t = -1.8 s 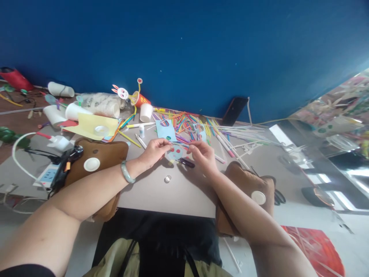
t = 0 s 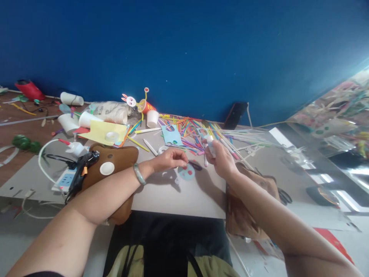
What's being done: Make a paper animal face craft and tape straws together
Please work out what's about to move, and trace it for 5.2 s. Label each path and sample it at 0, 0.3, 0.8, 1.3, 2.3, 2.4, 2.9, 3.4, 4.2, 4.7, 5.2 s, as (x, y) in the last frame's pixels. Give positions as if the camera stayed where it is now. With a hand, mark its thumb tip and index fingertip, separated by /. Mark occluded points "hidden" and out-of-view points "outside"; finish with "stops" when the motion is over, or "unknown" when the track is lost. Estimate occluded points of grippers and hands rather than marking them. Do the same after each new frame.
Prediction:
light blue paper face with red eyes: (186, 172) (186, 183) (178, 156) (179, 151) (188, 161) (188, 161) (190, 162) stops
white glue stick: (210, 145) (222, 148) (217, 150) (202, 143) (205, 153) (205, 153) (206, 155) (213, 151) (212, 145) (213, 144) (216, 147)
left hand: (188, 165)/(186, 165) (188, 179)/(187, 177) (180, 151)/(175, 152) (182, 152)/(181, 153) (185, 165)/(189, 163) (185, 165)/(189, 163) (187, 167)/(190, 165) stops
right hand: (214, 138)/(204, 143) (222, 145)/(217, 144) (211, 147)/(214, 147) (201, 134)/(201, 146) (197, 151)/(196, 156) (196, 151)/(196, 156) (196, 155)/(197, 158) (203, 149)/(203, 154) (208, 140)/(204, 146) (206, 145)/(203, 146) (214, 142)/(213, 146)

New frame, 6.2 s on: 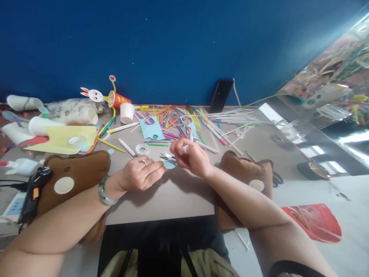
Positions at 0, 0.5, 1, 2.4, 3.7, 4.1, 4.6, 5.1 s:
light blue paper face with red eyes: (169, 165) (168, 166) (167, 163) (165, 162) (167, 163) (167, 163) (153, 141) (154, 141)
white glue stick: (184, 148) (185, 155) (177, 148) (173, 152) (174, 154) (174, 154) (173, 170) (169, 182)
left hand: (163, 170)/(165, 168) (163, 172)/(165, 169) (162, 168)/(163, 166) (162, 167)/(163, 167) (164, 167)/(164, 168) (162, 167)/(163, 168) (149, 138)/(145, 141) (150, 136)/(145, 140)
right hand: (182, 149)/(183, 153) (177, 156)/(177, 149) (176, 144)/(173, 146) (171, 147)/(173, 152) (170, 150)/(172, 154) (169, 150)/(172, 154) (163, 172)/(163, 160) (162, 164)/(162, 162)

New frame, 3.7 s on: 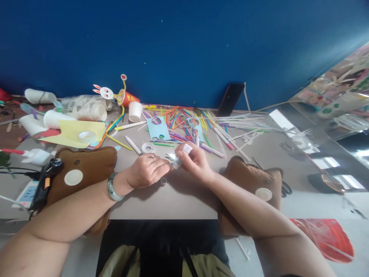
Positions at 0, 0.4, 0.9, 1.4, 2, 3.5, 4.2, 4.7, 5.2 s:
light blue paper face with red eyes: (174, 163) (173, 163) (160, 141) (161, 140) (160, 139) (174, 165) (172, 162) (173, 166) (174, 167)
white glue stick: (183, 155) (182, 155) (179, 171) (180, 177) stops
small yellow paper ear: hidden hidden (166, 163) (166, 165) hidden (172, 152) (171, 154) (173, 152) (174, 150)
left hand: (170, 167)/(170, 168) (168, 167)/(169, 168) (157, 137)/(153, 140) (158, 136)/(152, 139) (157, 135)/(152, 138) (174, 158)/(167, 158) (171, 158)/(168, 159) (173, 163)/(169, 163) (175, 164)/(170, 163)
right hand: (178, 151)/(179, 155) (177, 150)/(179, 155) (169, 172)/(169, 161) (167, 164)/(167, 162) (165, 163)/(164, 164) (179, 149)/(171, 148) (173, 148)/(177, 153) (174, 151)/(176, 154) (175, 150)/(177, 150)

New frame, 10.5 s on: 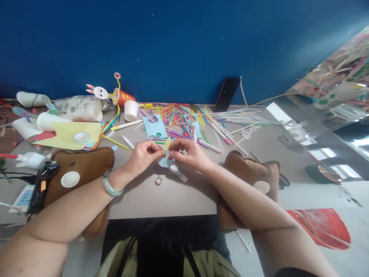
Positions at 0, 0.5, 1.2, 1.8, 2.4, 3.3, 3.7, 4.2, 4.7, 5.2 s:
small yellow paper ear: (167, 145) (165, 143) (168, 148) (179, 142) hidden hidden hidden (169, 149) stops
left hand: (167, 152)/(160, 155) (166, 150)/(162, 144) (167, 151)/(166, 150) (162, 149)/(158, 149) (163, 156)/(166, 155) (162, 157)/(167, 154) (165, 157)/(168, 153) (169, 154)/(166, 155) (171, 160)/(169, 159) (172, 159)/(168, 160)
right hand: (170, 153)/(170, 150) (171, 151)/(172, 155) (171, 152)/(173, 155) (185, 139)/(183, 138) (182, 141)/(181, 142) (180, 146)/(176, 149) (177, 153)/(173, 156) (173, 151)/(172, 151) (176, 150)/(175, 153) (175, 152)/(175, 154)

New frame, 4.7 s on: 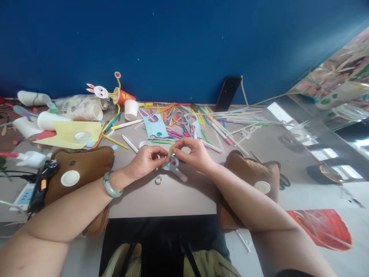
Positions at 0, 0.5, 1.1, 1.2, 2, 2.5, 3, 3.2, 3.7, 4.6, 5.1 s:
light blue paper face with red eyes: (171, 163) (171, 164) (171, 163) (171, 163) (167, 157) (167, 156) (165, 154) (164, 152) (165, 154) (168, 160) (167, 160)
small yellow paper ear: (171, 150) (170, 151) (169, 147) (169, 146) (163, 141) (164, 141) (160, 139) (159, 137) (160, 139) (166, 145) (166, 145)
left hand: (171, 159)/(169, 158) (171, 159)/(168, 159) (172, 158)/(167, 157) (172, 158)/(167, 157) (167, 150)/(162, 152) (165, 148)/(164, 152) (163, 145)/(161, 149) (161, 143)/(160, 147) (162, 145)/(161, 150) (167, 152)/(165, 155) (169, 153)/(164, 155)
right hand: (176, 150)/(175, 152) (175, 152)/(175, 154) (172, 151)/(174, 155) (172, 150)/(174, 154) (170, 149)/(172, 153) (171, 150)/(173, 154) (172, 141)/(174, 152) (172, 143)/(173, 151) (171, 146)/(173, 151) (169, 151)/(171, 155) (168, 151)/(172, 155)

